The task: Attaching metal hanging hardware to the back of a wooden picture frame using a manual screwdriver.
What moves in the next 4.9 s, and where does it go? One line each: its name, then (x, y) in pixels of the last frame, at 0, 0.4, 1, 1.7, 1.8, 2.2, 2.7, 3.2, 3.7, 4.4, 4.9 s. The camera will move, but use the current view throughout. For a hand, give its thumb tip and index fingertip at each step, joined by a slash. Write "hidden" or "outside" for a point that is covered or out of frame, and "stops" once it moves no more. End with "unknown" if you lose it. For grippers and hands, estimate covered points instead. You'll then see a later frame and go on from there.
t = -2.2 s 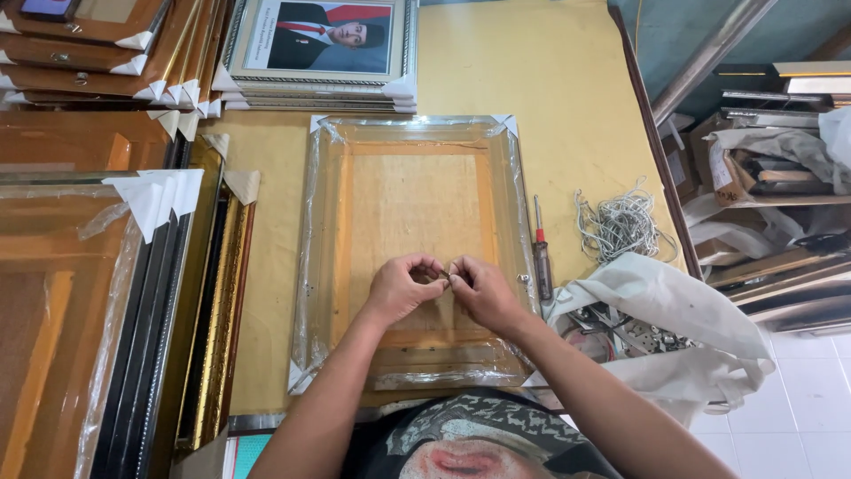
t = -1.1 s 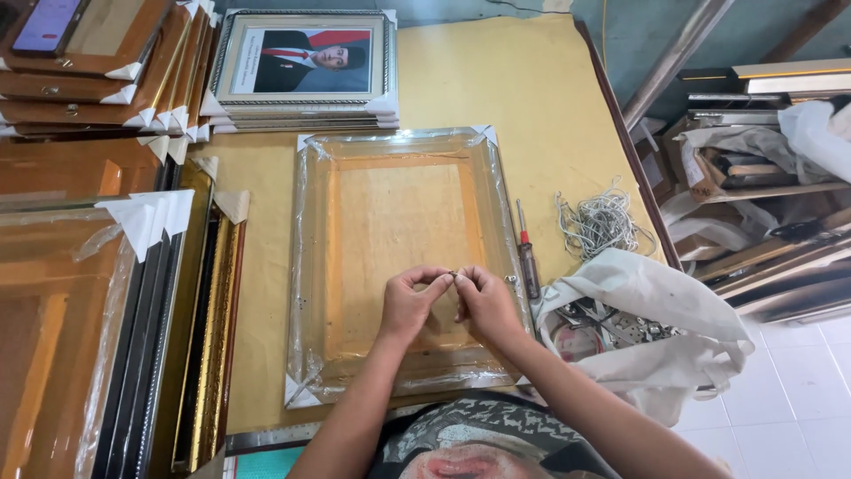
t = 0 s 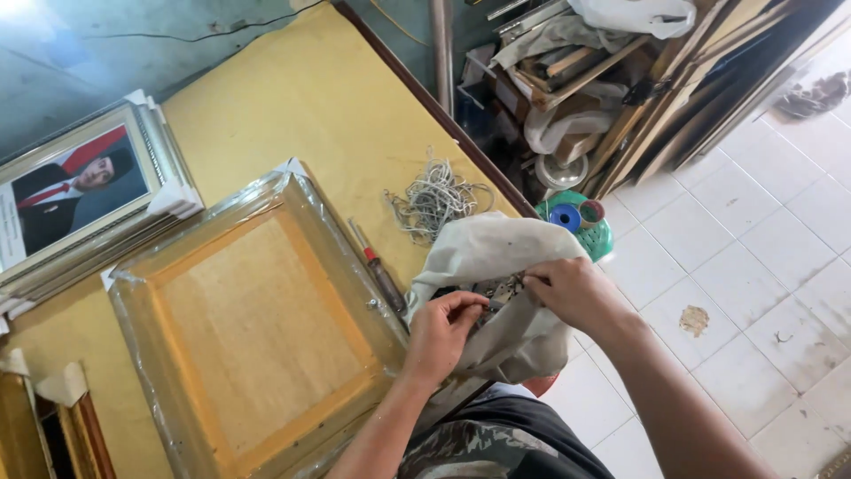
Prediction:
small metal ring hanger with screw: hidden hidden hidden hidden hidden hidden hidden hidden (418, 303) (351, 312) (338, 315)
white cloth bag of metal hardware: (495, 295) (510, 308) (503, 299) (507, 307) stops
left hand: (476, 305)/(490, 300) (489, 284)/(496, 274) (477, 302)/(490, 288) (481, 290)/(489, 288) (482, 288)/(490, 285) (495, 306)/(507, 311) (480, 302)/(488, 293) (465, 301)/(467, 296) (414, 310)/(413, 303) (341, 324)/(341, 319) (329, 329)/(325, 321)
right hand: (526, 280)/(522, 280) (523, 276)/(518, 266) (525, 285)/(525, 281) (492, 287)/(507, 275) (496, 283)/(508, 276) (523, 297)/(516, 293) (497, 299)/(501, 297) (504, 281)/(510, 277) (431, 303)/(423, 299) (365, 316)/(365, 306) (348, 314)/(347, 309)

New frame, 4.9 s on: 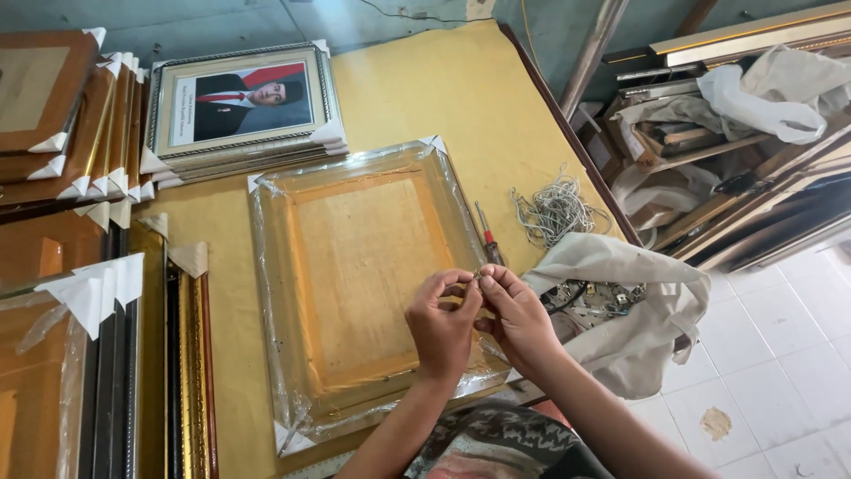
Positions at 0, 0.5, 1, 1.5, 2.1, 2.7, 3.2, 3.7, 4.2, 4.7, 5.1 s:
small metal ring hanger with screw: (477, 275) (478, 276) (472, 276) (463, 275) (462, 275) (466, 279) (460, 279) (462, 284) (463, 284) (462, 286) (458, 280)
left hand: (472, 285)/(471, 276) (473, 284)/(472, 277) (469, 282)/(466, 278) (463, 282)/(458, 283) (464, 281)/(459, 281) (467, 289)/(466, 286) (460, 288)/(456, 280) (460, 291)/(460, 287) (461, 294)/(460, 287) (461, 293)/(461, 288) (458, 291)/(455, 284)
right hand: (483, 277)/(478, 273) (485, 276)/(480, 275) (477, 274)/(469, 276) (473, 273)/(463, 278) (467, 277)/(466, 269) (474, 274)/(471, 291) (466, 285)/(469, 278) (473, 287)/(479, 265) (473, 286)/(483, 267) (471, 284)/(478, 270) (465, 286)/(478, 267)

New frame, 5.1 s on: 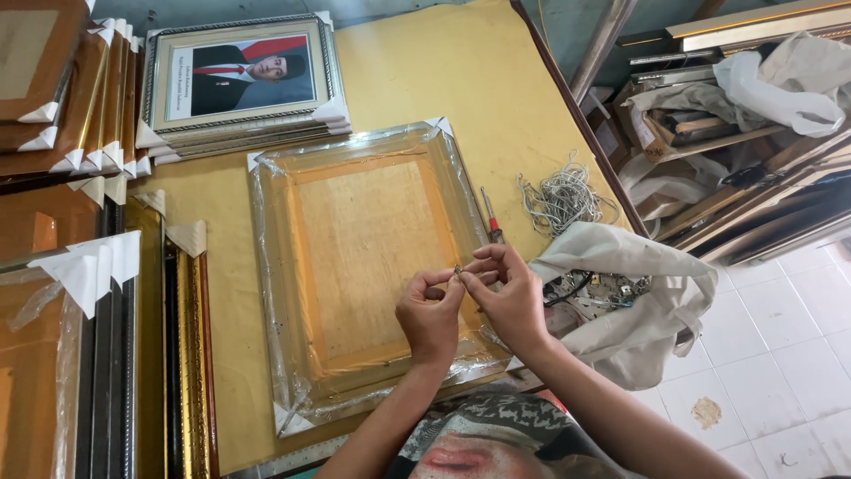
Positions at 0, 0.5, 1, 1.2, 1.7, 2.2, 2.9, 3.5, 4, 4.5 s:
screwdriver with clear and red handle: (493, 226) (493, 226) (493, 226) (493, 226) (493, 226) (493, 226) (479, 226) (304, 331) (282, 324) (272, 331)
small metal ring hanger with screw: (457, 269) (464, 275) (462, 277) (466, 280) (470, 281) (471, 278) (298, 335) (253, 341) (269, 325) (270, 328)
left hand: (457, 280)/(454, 272) (464, 286)/(461, 279) (461, 282)/(459, 276) (462, 286)/(460, 278) (465, 287)/(465, 279) (462, 287)/(463, 277) (295, 346)/(297, 334) (247, 350)/(251, 341) (265, 326)/(268, 316) (265, 329)/(268, 318)
right hand: (465, 275)/(478, 256) (469, 263)/(480, 267) (469, 275)/(485, 272) (472, 267)/(482, 268) (477, 269)/(487, 268) (481, 260)/(488, 259) (500, 255)/(502, 260) (334, 333)/(337, 318) (316, 331)/(309, 304) (302, 335)/(298, 311)

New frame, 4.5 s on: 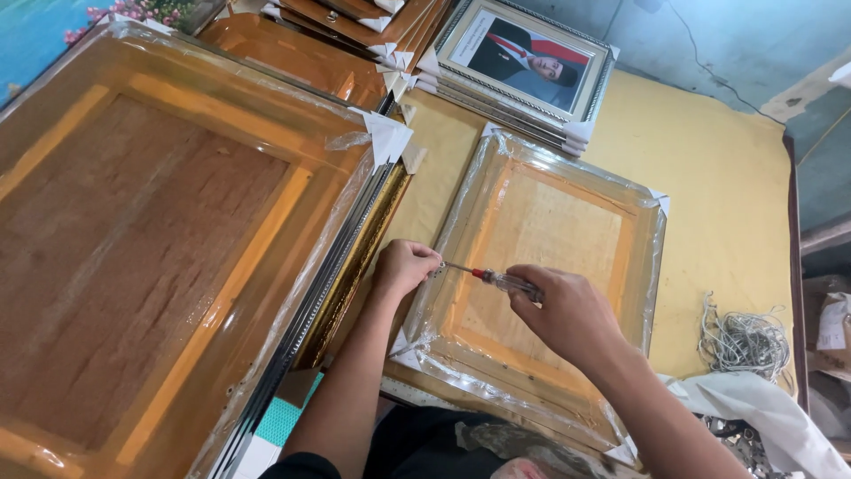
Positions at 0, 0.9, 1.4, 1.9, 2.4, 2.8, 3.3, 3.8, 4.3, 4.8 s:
screwdriver with clear and red handle: (496, 279) (474, 249) (470, 246) (457, 251) (458, 262) (445, 255) (447, 269) (452, 266) (457, 263) (464, 261)
right hand: (511, 299)/(507, 277) (492, 253)/(476, 238) (484, 253)/(466, 239) (475, 252)/(468, 249) (454, 259)/(491, 267) (471, 250)/(470, 254) (462, 270)/(454, 256) (458, 252)/(465, 261) (485, 260)/(475, 266) (470, 271)/(476, 246)

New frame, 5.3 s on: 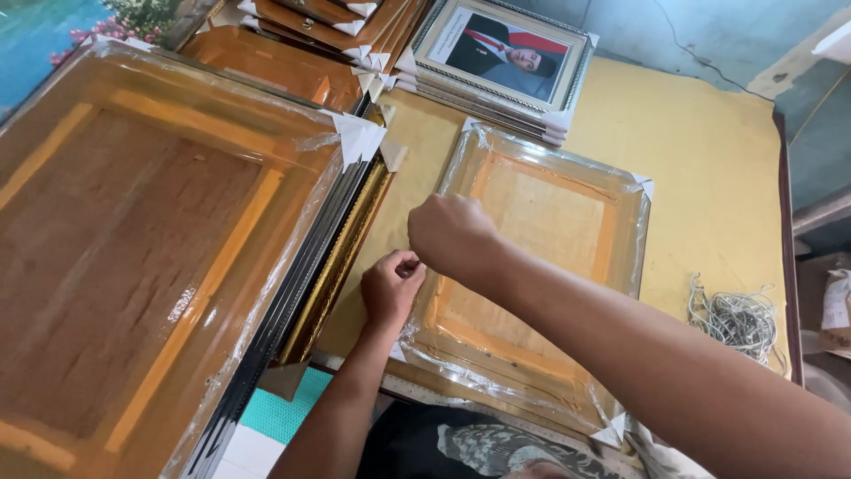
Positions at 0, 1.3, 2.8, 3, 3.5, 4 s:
right hand: (436, 236)/(442, 251) (448, 239)/(454, 248) (425, 234)/(446, 238) (434, 230)/(450, 234) (433, 226)/(441, 229) (447, 238)/(438, 246)

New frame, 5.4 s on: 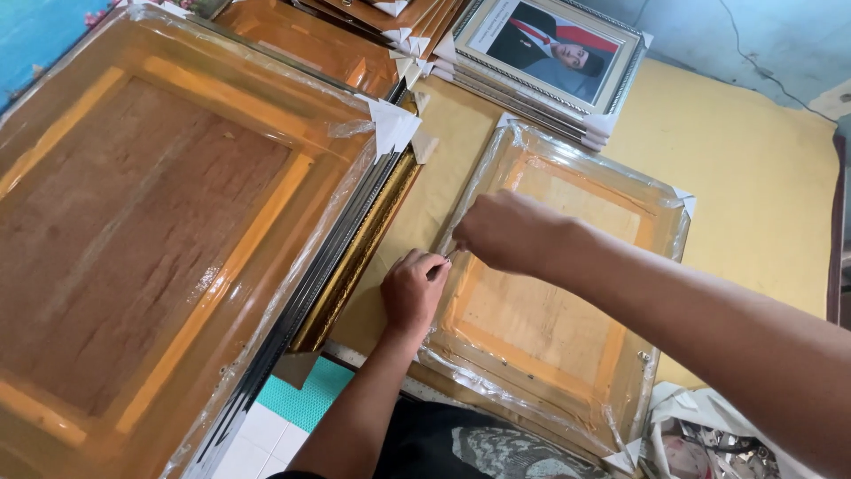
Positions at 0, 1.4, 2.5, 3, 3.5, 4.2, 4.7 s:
screwdriver with clear and red handle: (456, 247) (447, 255) (450, 256) (446, 257) (439, 261) stops
right hand: (469, 236)/(464, 249) (470, 243)/(475, 254) (456, 254)/(468, 241) (472, 241)/(485, 256) (462, 248)/(468, 262) (460, 245)/(475, 256) (465, 256)/(472, 264)

